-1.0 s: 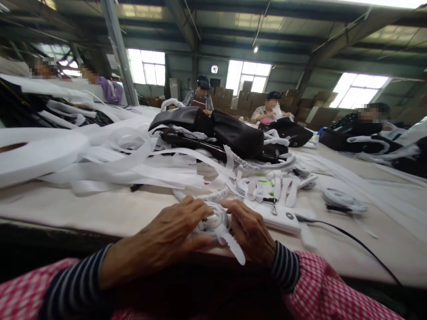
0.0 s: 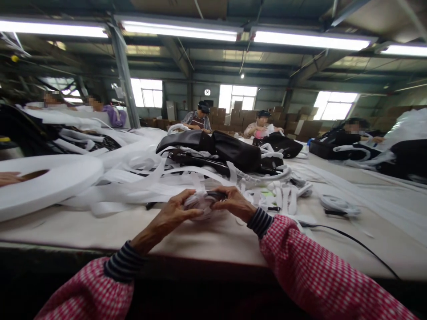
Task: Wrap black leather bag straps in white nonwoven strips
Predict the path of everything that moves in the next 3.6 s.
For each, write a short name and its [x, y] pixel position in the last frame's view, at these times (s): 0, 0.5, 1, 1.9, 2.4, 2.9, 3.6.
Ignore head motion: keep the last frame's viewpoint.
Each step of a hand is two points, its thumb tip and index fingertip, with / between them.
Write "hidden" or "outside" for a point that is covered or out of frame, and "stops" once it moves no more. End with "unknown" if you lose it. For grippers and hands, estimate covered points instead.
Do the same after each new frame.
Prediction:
coiled white-wrapped strap: [204, 203] [203, 202] [206, 203] [218, 237] [206, 240] [291, 178] [292, 177]
left hand: [204, 207]/[202, 196] [205, 209]/[202, 196] [205, 215]/[204, 202] [204, 249]/[216, 227] [208, 252]/[209, 218] unknown
right hand: [210, 207]/[207, 198] [212, 208]/[206, 195] [215, 212]/[209, 201] [236, 240]/[218, 227] [212, 269]/[203, 220] [287, 195]/[289, 172] [289, 184]/[285, 176]

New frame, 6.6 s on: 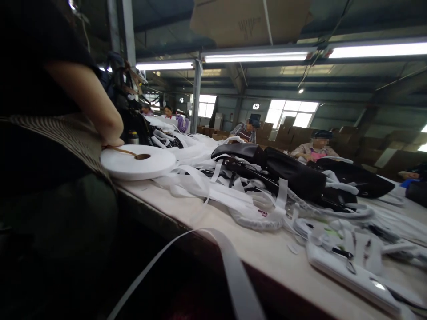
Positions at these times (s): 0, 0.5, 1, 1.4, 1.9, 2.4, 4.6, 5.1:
white nonwoven sleeve strip: hidden [220, 264] [145, 270] [183, 231] [198, 219] [181, 213] hidden hidden
black leather strap with metal clasps: hidden hidden hidden [202, 198] [193, 201] [199, 208] [195, 165] [248, 170]

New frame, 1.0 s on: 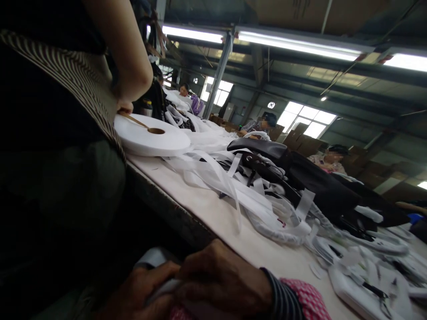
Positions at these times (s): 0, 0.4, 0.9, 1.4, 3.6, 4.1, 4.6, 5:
white nonwoven sleeve strip: [159, 271] [204, 231] [224, 221] [205, 211] hidden hidden hidden [239, 220]
black leather strap with metal clasps: hidden [222, 193] [233, 204] [232, 211] [236, 157] [309, 179] outside [374, 266]
left hand: [177, 292]/[184, 287] [199, 234]/[201, 239] [231, 221]/[234, 224] [220, 202]/[212, 206] unknown
right hand: [182, 293]/[179, 295] [228, 198]/[221, 194] [227, 211]/[226, 210] [235, 205]/[233, 196] [362, 123]/[361, 129] [360, 146]/[361, 165] outside [313, 219]/[291, 222]

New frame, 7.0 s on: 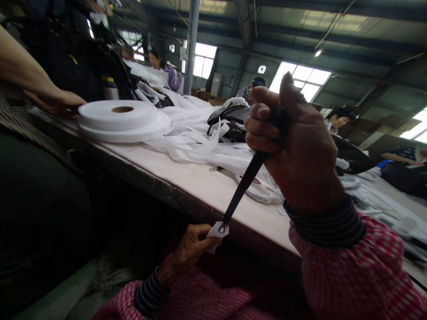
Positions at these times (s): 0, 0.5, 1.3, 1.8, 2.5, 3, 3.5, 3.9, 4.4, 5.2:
white nonwoven sleeve strip: [217, 235] [215, 234] [204, 233] [174, 237] [177, 236] [173, 246] [170, 255] [160, 241] [157, 227] [153, 200]
black leather strap with metal clasps: [252, 171] [247, 177] [254, 162] [219, 157] [224, 169] [207, 162] [193, 189] [182, 193] [159, 110] [146, 99]
left hand: [222, 238]/[220, 242] [222, 237]/[220, 240] [213, 194]/[221, 216] [190, 186]/[201, 204] [191, 199]/[198, 219] unknown
right hand: [289, 37]/[268, 93] [288, 58]/[259, 105] [282, 98]/[241, 126] [208, 158]/[169, 169] [202, 172]/[184, 186] [218, 132]/[189, 149] [181, 173]/[153, 190] [193, 152]/[175, 166] [203, 69]/[145, 82] outside/[117, 87]

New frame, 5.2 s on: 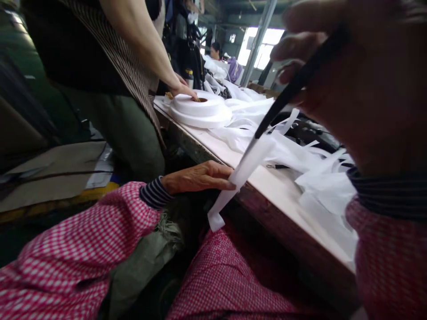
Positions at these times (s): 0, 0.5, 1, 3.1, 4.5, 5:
white nonwoven sleeve strip: [239, 178] [284, 171] [256, 202] [222, 207] [233, 215] [232, 216]
black leather strap with metal clasps: [297, 84] [316, 135] [324, 159] [322, 163] [335, 172] [340, 171]
left hand: [235, 186]/[244, 185] [230, 221]/[235, 212] [249, 216]/[243, 218] [187, 218]/[194, 225] [204, 243]/[198, 260] [204, 240]/[193, 257]

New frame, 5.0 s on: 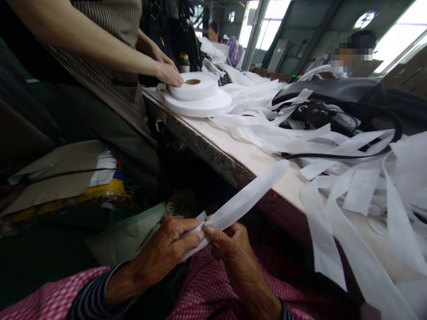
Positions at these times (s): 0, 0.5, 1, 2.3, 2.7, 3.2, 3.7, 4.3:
black leather strap with metal clasps: [360, 155] [362, 156] [369, 156] [363, 158] [360, 158] [358, 160] [360, 158] [381, 160]
left hand: [204, 234]/[194, 252] [209, 235]/[203, 251] [207, 237]/[202, 248] [203, 239]/[206, 256] [204, 240]/[205, 252] [209, 221]/[211, 237] [219, 216]/[217, 230] [207, 220]/[205, 205]
right hand: [209, 228]/[205, 227] [211, 226]/[210, 219] [215, 226]/[215, 225] [214, 224]/[217, 235] [217, 226]/[216, 241] [231, 209]/[215, 218] [229, 204]/[215, 206] [261, 179]/[239, 182]

